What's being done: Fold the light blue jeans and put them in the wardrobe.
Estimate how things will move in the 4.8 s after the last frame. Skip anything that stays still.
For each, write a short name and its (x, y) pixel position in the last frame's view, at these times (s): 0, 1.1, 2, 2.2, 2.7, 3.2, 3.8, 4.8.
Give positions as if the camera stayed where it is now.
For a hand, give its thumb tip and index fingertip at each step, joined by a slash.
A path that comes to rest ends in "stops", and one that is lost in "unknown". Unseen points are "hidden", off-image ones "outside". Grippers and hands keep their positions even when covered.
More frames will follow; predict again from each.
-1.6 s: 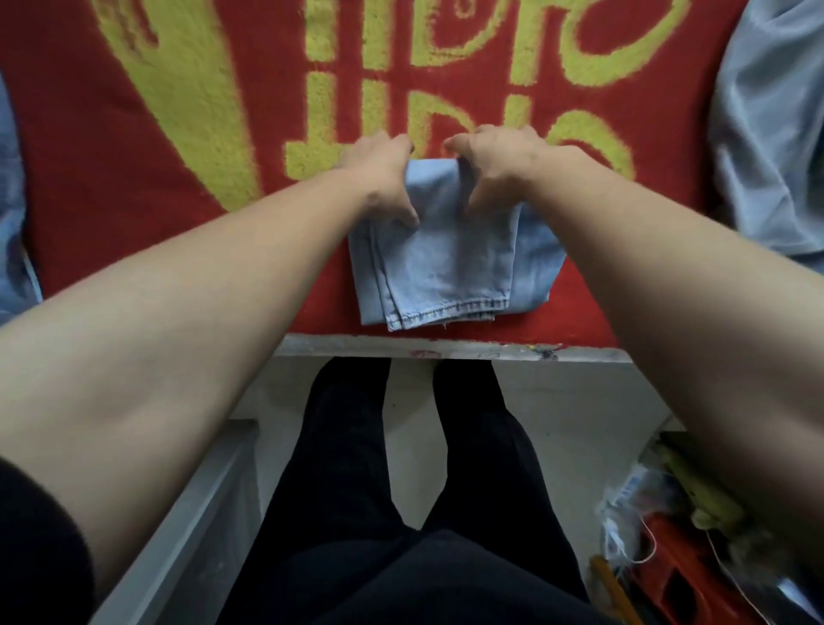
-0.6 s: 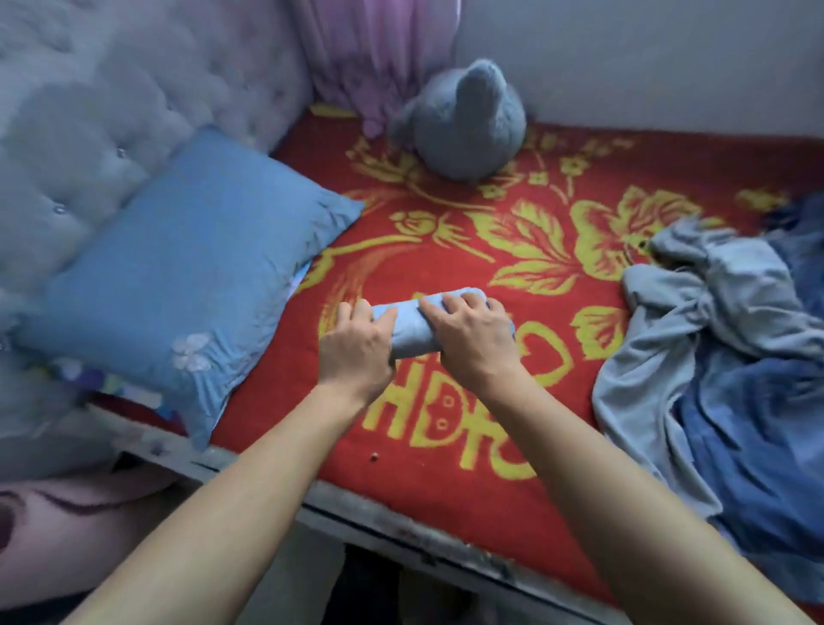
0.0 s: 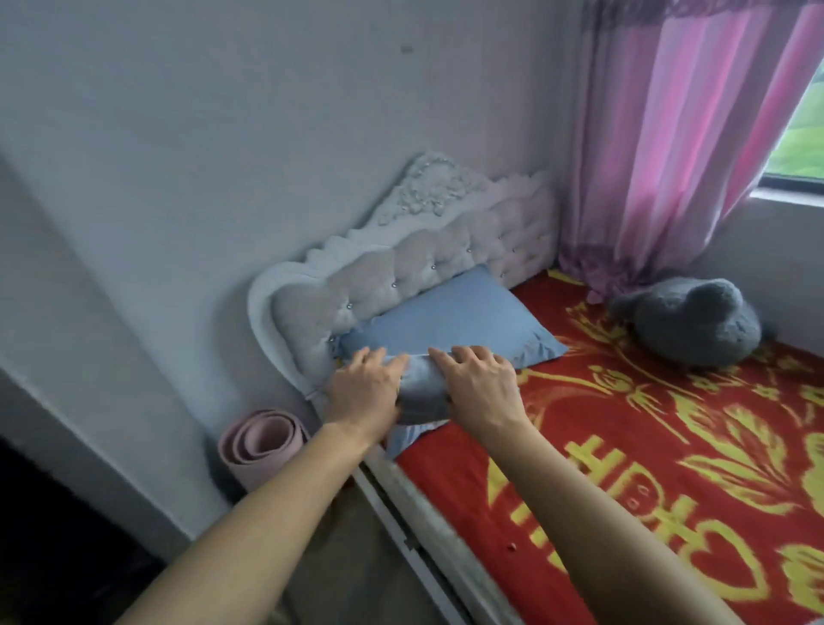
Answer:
light blue jeans: (421, 387) hidden outside outside outside outside outside hidden

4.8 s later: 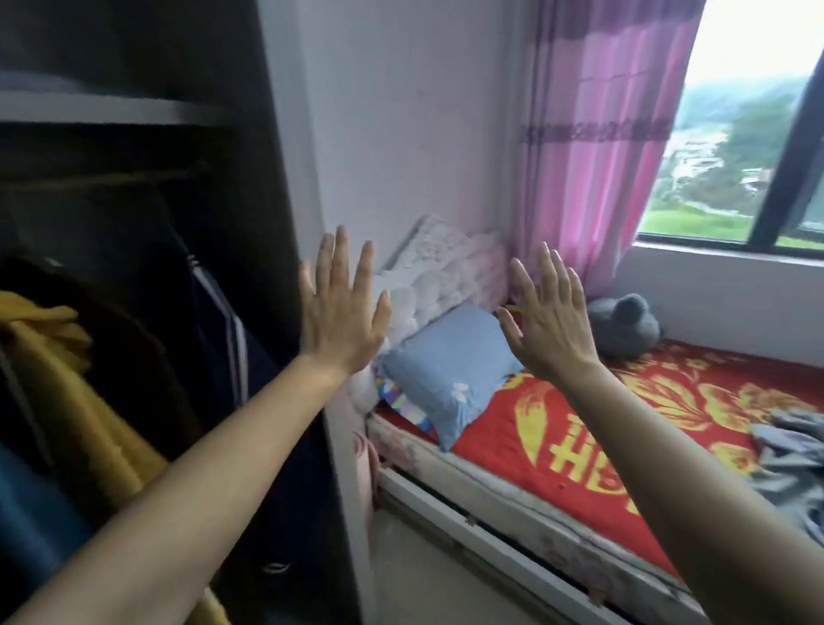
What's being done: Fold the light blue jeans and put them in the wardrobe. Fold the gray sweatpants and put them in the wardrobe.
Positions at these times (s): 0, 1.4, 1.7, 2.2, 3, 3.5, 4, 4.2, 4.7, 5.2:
gray sweatpants: (792, 464) (792, 464) (792, 464) (792, 464) (764, 465) (739, 477) (736, 510) (740, 507) (739, 510) (730, 510)
left hand: (383, 299)/(364, 251) outside outside (808, 467)/(785, 446) (672, 467)/(672, 472) (653, 463)/(641, 465) (698, 462)/(697, 457) (659, 463)/(660, 468) (701, 459)/(684, 454) (668, 466)/(668, 462)
right hand: (504, 311)/(521, 263) outside outside outside (779, 481)/(765, 452) (733, 489)/(743, 496) (751, 474)/(739, 459) (761, 482)/(746, 459) (759, 508)/(762, 506) (767, 499)/(755, 483)

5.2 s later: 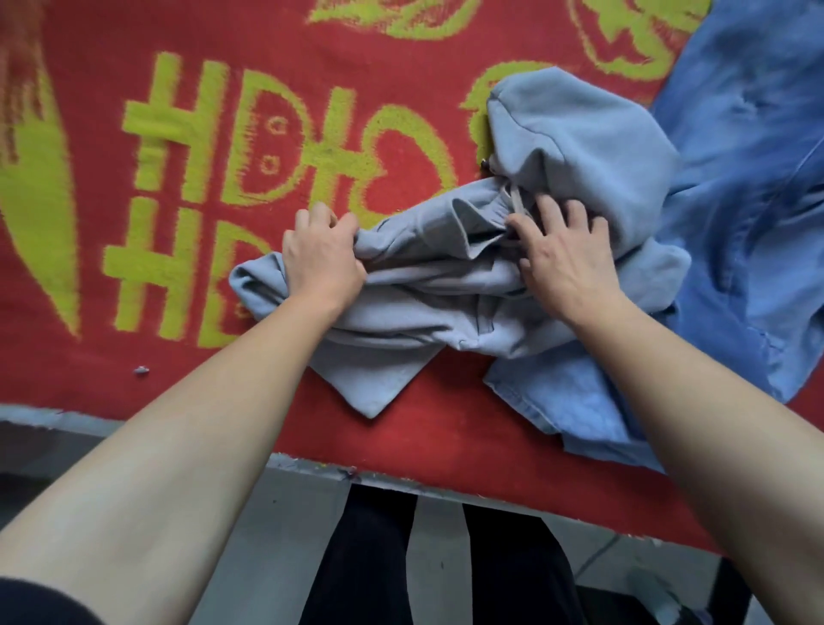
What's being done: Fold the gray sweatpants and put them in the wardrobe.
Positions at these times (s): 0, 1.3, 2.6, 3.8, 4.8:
gray sweatpants: (476, 258) (451, 307) hidden hidden hidden
left hand: (342, 256)/(345, 240) (393, 358)/(396, 336) unknown
right hand: (533, 261)/(525, 219) (474, 345)/(490, 310) unknown

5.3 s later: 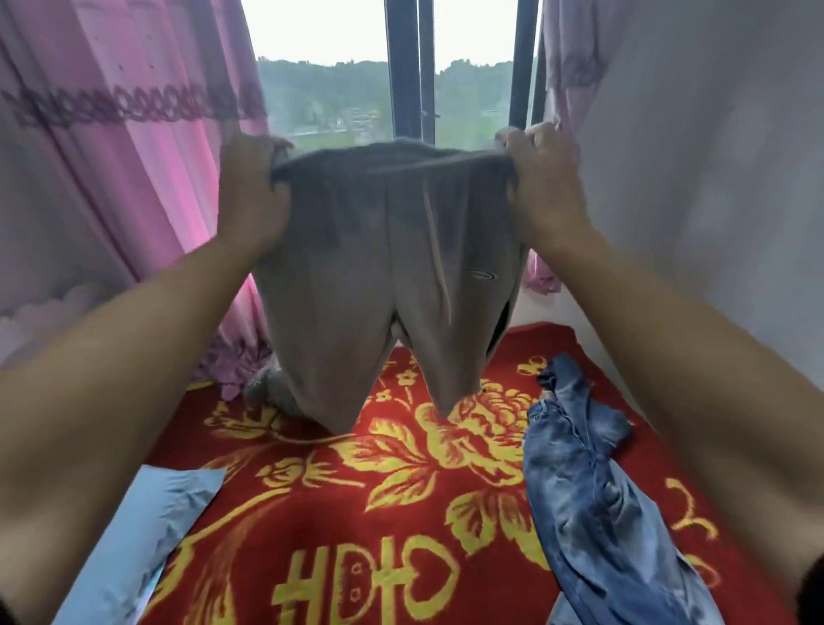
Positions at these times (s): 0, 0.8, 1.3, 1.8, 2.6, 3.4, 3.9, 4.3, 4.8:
gray sweatpants: (393, 277) (410, 600) outside outside outside outside outside stops
left hand: (260, 188)/(281, 179) outside outside outside outside outside outside outside outside/(342, 622)
right hand: (507, 167)/(502, 139) outside outside outside outside outside outside outside outside/(396, 619)

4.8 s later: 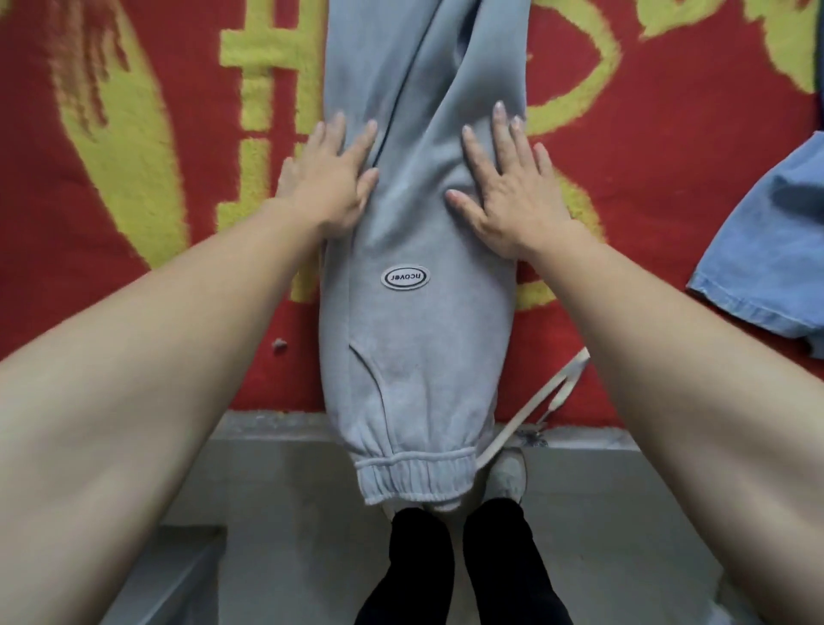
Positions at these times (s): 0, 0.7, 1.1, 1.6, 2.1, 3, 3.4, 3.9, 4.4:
gray sweatpants: (422, 193) (422, 193) (422, 193) (435, 122) (440, 108) (429, 113) (425, 132) (430, 149) (438, 339)
left hand: (372, 168)/(365, 120) (374, 166)/(368, 124) (410, 48)/(371, 29) outside outside (350, 135)/(325, 149) (368, 347)/(342, 352) (387, 470)/(377, 450) outside/(364, 624)
right hand: (453, 191)/(473, 130) (447, 191)/(467, 138) outside outside outside (461, 153)/(487, 113) (451, 362)/(504, 348) (485, 425)/(481, 456) outside/(472, 601)

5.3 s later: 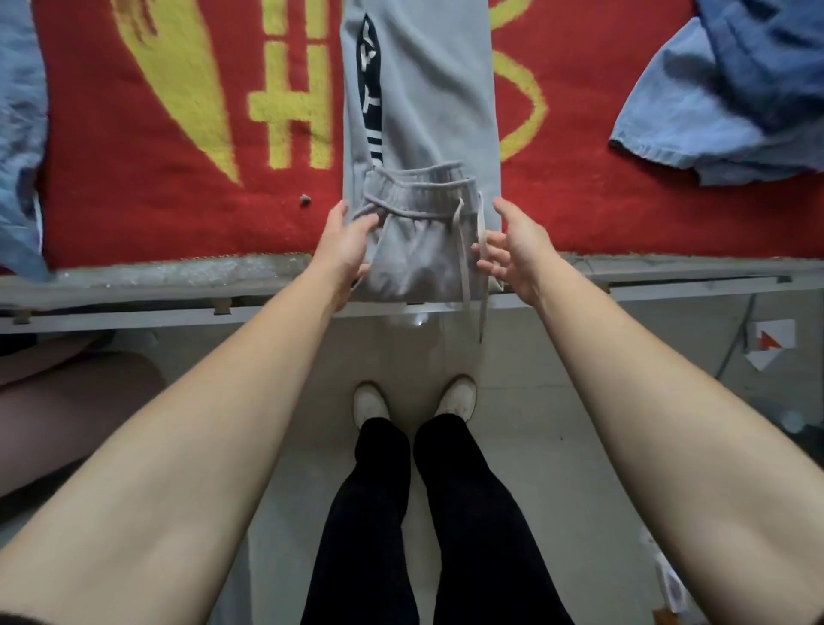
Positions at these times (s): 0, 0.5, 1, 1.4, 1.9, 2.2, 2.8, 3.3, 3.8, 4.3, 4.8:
gray sweatpants: (422, 161) (426, 165) (426, 165) (414, 103) (414, 73) (415, 59) (409, 75) (409, 75) (409, 75) outside (414, 22)
left hand: (376, 219)/(355, 204) (407, 312)/(402, 225) (370, 289)/(399, 232) (355, 260)/(377, 222) (349, 116)/(339, 117) (353, 44)/(311, 25) (389, 115)/(363, 83) (389, 111)/(367, 78) (361, 184)/(393, 132) (365, 3)/(387, 27) outside
right hand: (489, 202)/(484, 217) (444, 285)/(464, 208) (477, 272)/(462, 220) (506, 252)/(498, 242) (493, 95)/(492, 129) (489, 25)/(521, 1) (431, 105)/(443, 70) (437, 105)/(449, 73) (458, 171)/(447, 121) (470, 3)/(470, 14) outside

